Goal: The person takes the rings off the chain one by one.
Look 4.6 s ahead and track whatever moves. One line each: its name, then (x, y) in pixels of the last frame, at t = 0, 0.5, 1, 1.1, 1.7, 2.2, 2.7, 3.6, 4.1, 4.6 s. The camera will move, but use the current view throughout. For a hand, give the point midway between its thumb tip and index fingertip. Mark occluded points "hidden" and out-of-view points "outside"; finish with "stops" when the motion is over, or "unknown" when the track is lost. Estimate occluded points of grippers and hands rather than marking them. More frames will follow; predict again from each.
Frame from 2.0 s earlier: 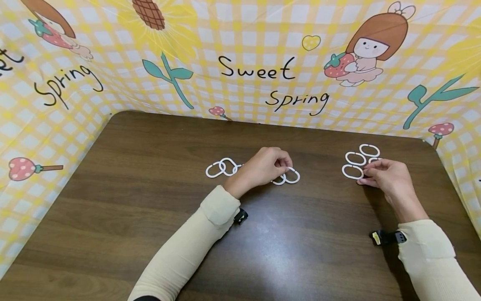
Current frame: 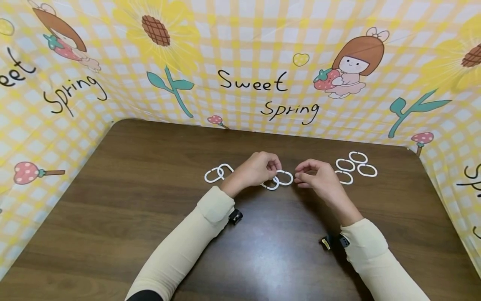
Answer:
chain of white plastic rings: (229, 173) (229, 173) (230, 173) (230, 173) (238, 175) stops
left hand: (269, 172) (268, 171) (268, 171) (268, 171) (261, 167) (259, 169) (263, 174) stops

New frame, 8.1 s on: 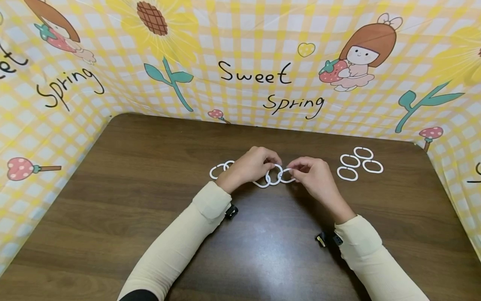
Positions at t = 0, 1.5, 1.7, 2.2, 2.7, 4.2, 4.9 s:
white plastic ring: (287, 176) (286, 175) (286, 175) (286, 175) (287, 175) (344, 172) (366, 177)
right hand: (280, 170) (277, 172) (276, 172) (276, 172) (276, 173) (341, 165) (360, 170)

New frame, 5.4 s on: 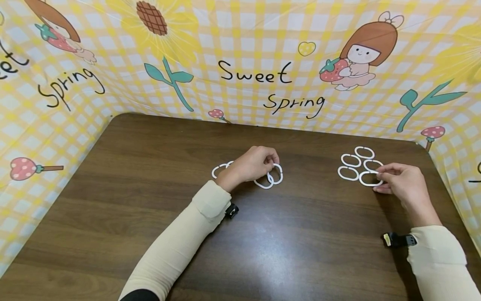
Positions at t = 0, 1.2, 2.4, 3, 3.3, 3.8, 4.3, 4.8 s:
right hand: (363, 173) (367, 172) (314, 169) (292, 171) (286, 172) (279, 173) stops

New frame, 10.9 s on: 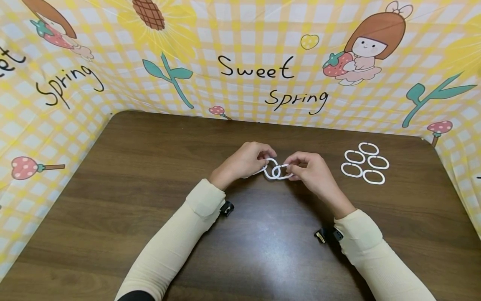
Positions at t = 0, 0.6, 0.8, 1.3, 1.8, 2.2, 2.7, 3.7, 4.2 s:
white plastic ring: (283, 171) (282, 171) (282, 171) (281, 170) (281, 170) (281, 169) (284, 169) (307, 165) (333, 163)
right hand: (277, 167) (276, 167) (276, 167) (274, 166) (274, 165) (273, 164) (274, 164) (300, 160) (329, 156)

